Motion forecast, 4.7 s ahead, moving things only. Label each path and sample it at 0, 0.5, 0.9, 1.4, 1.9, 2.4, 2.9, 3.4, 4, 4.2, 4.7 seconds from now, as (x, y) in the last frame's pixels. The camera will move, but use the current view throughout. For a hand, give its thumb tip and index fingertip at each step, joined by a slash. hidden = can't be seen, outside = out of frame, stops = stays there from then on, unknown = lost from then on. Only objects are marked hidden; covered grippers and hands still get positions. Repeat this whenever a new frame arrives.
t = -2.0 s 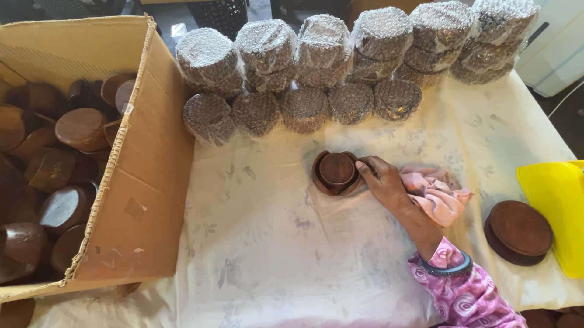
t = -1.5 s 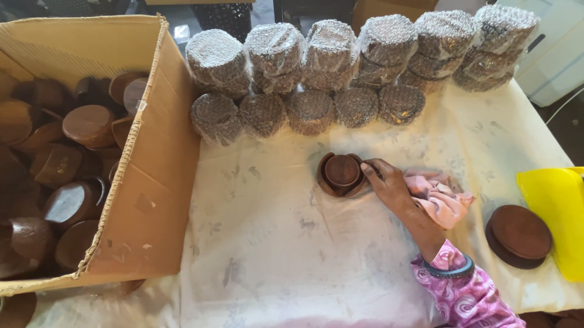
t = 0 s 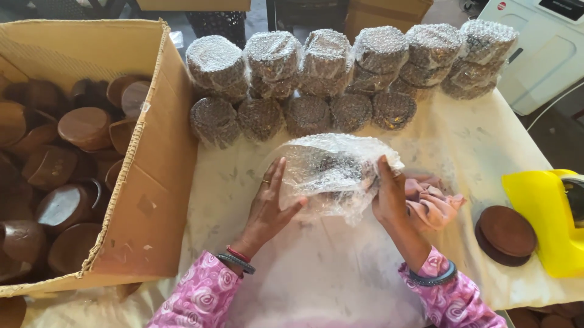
clear bubble wrap sheet: (334, 176) (326, 182) (330, 192) (329, 171) (340, 164) (327, 148) (320, 175) (335, 179) (325, 181) (328, 181) (323, 183)
left hand: (305, 205)/(282, 160) (292, 185)/(263, 152) (286, 187)/(266, 153) (245, 183)/(254, 162) (271, 191)/(274, 168) (289, 207)/(308, 189) (293, 222)/(313, 208) (292, 220)/(296, 212) (294, 185)/(292, 166) (297, 187)/(309, 159) (278, 176)/(285, 152)
right hand: (384, 159)/(377, 162) (371, 175)/(369, 179) (373, 201)/(362, 173) (396, 172)/(401, 154) (403, 171)/(397, 147) (404, 159)/(385, 139) (350, 179)/(366, 146) (383, 175)/(377, 164) (355, 177)/(359, 155) (357, 175)/(361, 153) (365, 177)/(373, 157)

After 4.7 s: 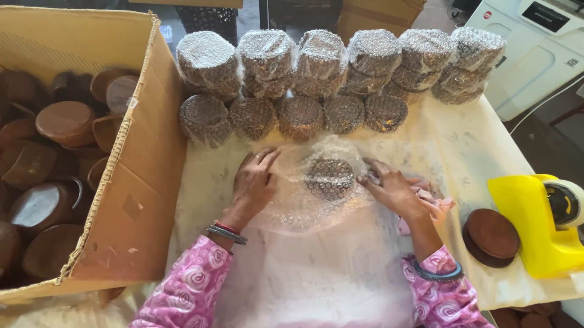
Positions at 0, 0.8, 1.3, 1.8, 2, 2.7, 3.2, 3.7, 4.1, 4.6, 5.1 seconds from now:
clear bubble wrap sheet: (318, 185) (336, 179) (339, 180) (337, 180) (336, 179) (335, 182) (332, 179) (331, 184) stops
left hand: (273, 177)/(280, 154) (341, 201)/(332, 155) (338, 201)/(328, 154) (340, 202)/(327, 155) (339, 202)/(329, 153) (320, 202)/(309, 151) (341, 187)/(337, 151) (330, 207)/(326, 146) (326, 206)/(321, 152) (327, 205)/(319, 151) (326, 203)/(320, 156)
right hand: (359, 179)/(366, 160) (377, 172)/(368, 161) (393, 188)/(367, 165) (390, 168)/(389, 146) (365, 163)/(370, 145) (359, 168)/(355, 159) (348, 176)/(352, 151) (338, 208)/(352, 153) (340, 205)/(347, 157) (345, 205)/(348, 157) (344, 202)/(349, 159)

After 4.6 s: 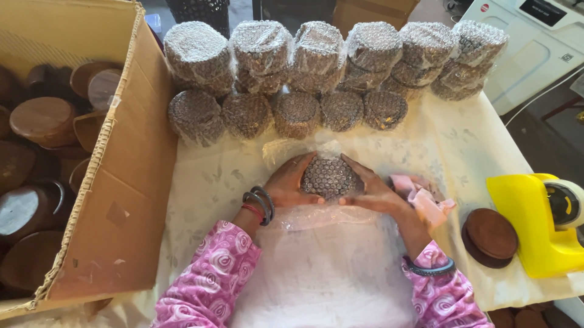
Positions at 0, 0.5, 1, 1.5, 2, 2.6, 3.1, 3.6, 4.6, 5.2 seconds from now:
clear bubble wrap sheet: (326, 184) (324, 185) (325, 185) (323, 174) (323, 174) (319, 165) (318, 167) (323, 166) (319, 164) (321, 161)
left hand: (322, 206)/(313, 150) (320, 204)/(314, 155) (314, 206)/(315, 153) (316, 167)/(306, 157) (281, 151)/(291, 143) (283, 202)/(255, 202) (294, 148)/(306, 165) (317, 169)/(317, 161) (337, 198)/(334, 173) (336, 197)/(334, 174)
right hand: (340, 205)/(343, 156) (339, 203)/(344, 158) (341, 211)/(345, 159) (356, 173)/(342, 173) (374, 160)/(368, 163) (328, 209)/(337, 205) (311, 230)/(325, 198) (354, 177)/(356, 170) (352, 167)/(350, 159) (343, 141)/(341, 133)

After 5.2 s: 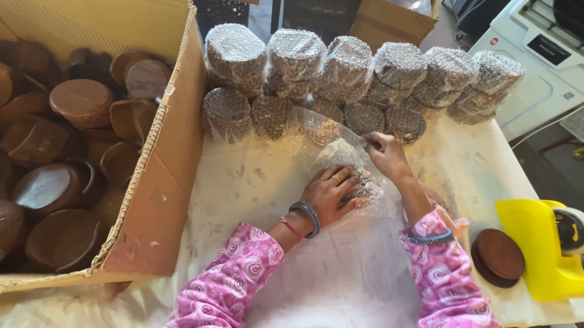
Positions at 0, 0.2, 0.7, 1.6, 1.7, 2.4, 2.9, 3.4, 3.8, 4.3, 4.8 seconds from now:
clear bubble wrap sheet: (342, 167) (336, 169) (341, 174) (345, 179) (345, 179) (344, 180) stops
left hand: (357, 201)/(357, 179) (358, 203)/(356, 180) (356, 203)/(358, 174) (359, 204)/(373, 187) (359, 204)/(371, 190) (354, 204)/(371, 190) (356, 203)/(370, 187) (356, 203)/(365, 181) (355, 204)/(359, 185) (355, 202)/(359, 183) (333, 174)/(335, 166)
right hand: (363, 150)/(361, 143) (358, 168)/(352, 159) (362, 196)/(357, 183) (390, 197)/(388, 184) (390, 195)/(387, 194) (384, 198)/(381, 179) (373, 195)/(377, 180) (371, 195)/(370, 184) (365, 190)/(370, 166) (371, 186)/(373, 163) (365, 199)/(351, 177)

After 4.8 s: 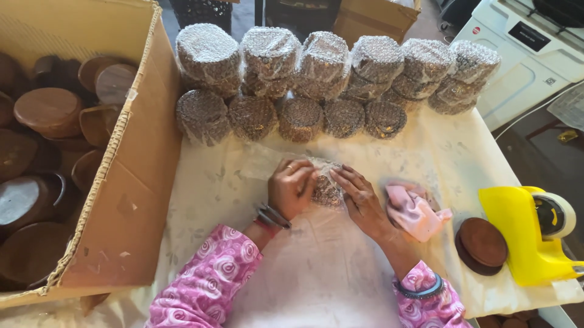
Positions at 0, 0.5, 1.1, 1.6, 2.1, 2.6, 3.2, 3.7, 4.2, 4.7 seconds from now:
clear bubble wrap sheet: (319, 178) (310, 176) (313, 178) (311, 177) (312, 178) (316, 180) (305, 172) (303, 172) (315, 172) (335, 178)
left hand: (312, 172)/(313, 164) (269, 146)/(267, 137) (283, 181)/(285, 141) (290, 172)/(289, 161) (289, 165)/(290, 159) (314, 166)/(308, 164) (283, 179)/(287, 168) (283, 159)/(286, 159) (300, 168)/(300, 168) (326, 194)/(325, 176)
right hand: (347, 194)/(331, 173) (345, 197)/(324, 181) (345, 197)/(324, 180) (341, 197)/(320, 180) (332, 195)/(318, 186) (330, 197)/(318, 185) (336, 195)/(322, 184) (334, 196)/(311, 173) (329, 197)/(308, 180) (346, 191)/(344, 187)

